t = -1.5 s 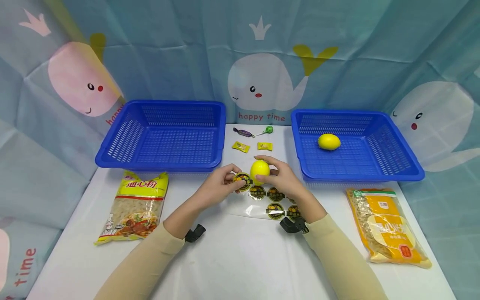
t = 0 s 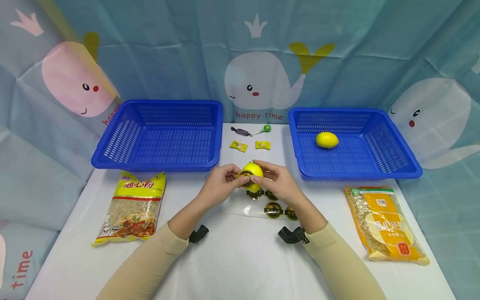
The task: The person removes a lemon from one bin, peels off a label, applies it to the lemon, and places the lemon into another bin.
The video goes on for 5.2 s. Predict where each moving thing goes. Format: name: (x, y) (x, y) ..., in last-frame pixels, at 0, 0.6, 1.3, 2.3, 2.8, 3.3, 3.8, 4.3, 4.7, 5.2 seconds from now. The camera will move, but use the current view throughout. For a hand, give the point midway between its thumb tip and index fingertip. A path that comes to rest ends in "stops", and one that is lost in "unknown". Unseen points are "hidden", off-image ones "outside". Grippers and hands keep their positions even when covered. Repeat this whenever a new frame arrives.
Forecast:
yellow lemon: (252, 177) (251, 178) (251, 177) (253, 178) (250, 178) (254, 181) (266, 176) (303, 169) (316, 162) (315, 161)
round black and gold sticker: (246, 178) (250, 178) (251, 176) (251, 176) (250, 173) (254, 176) (267, 173) (306, 164) (319, 157) (318, 146)
left hand: (241, 180) (240, 178) (237, 173) (246, 171) (244, 170) (248, 171) (263, 167) (300, 160) (313, 156) (310, 152)
right hand: (248, 171) (249, 172) (251, 170) (303, 152) (365, 149) (411, 152) (412, 163) stops

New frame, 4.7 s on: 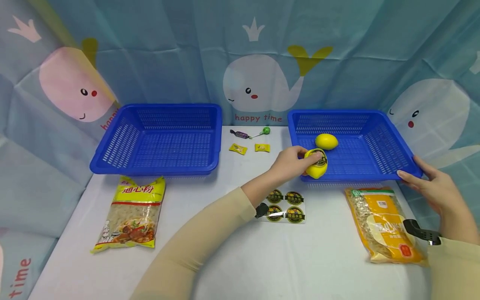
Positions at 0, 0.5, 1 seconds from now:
yellow lemon: (316, 163) (315, 162) (315, 141)
round black and gold sticker: (319, 158) (318, 147) (318, 137)

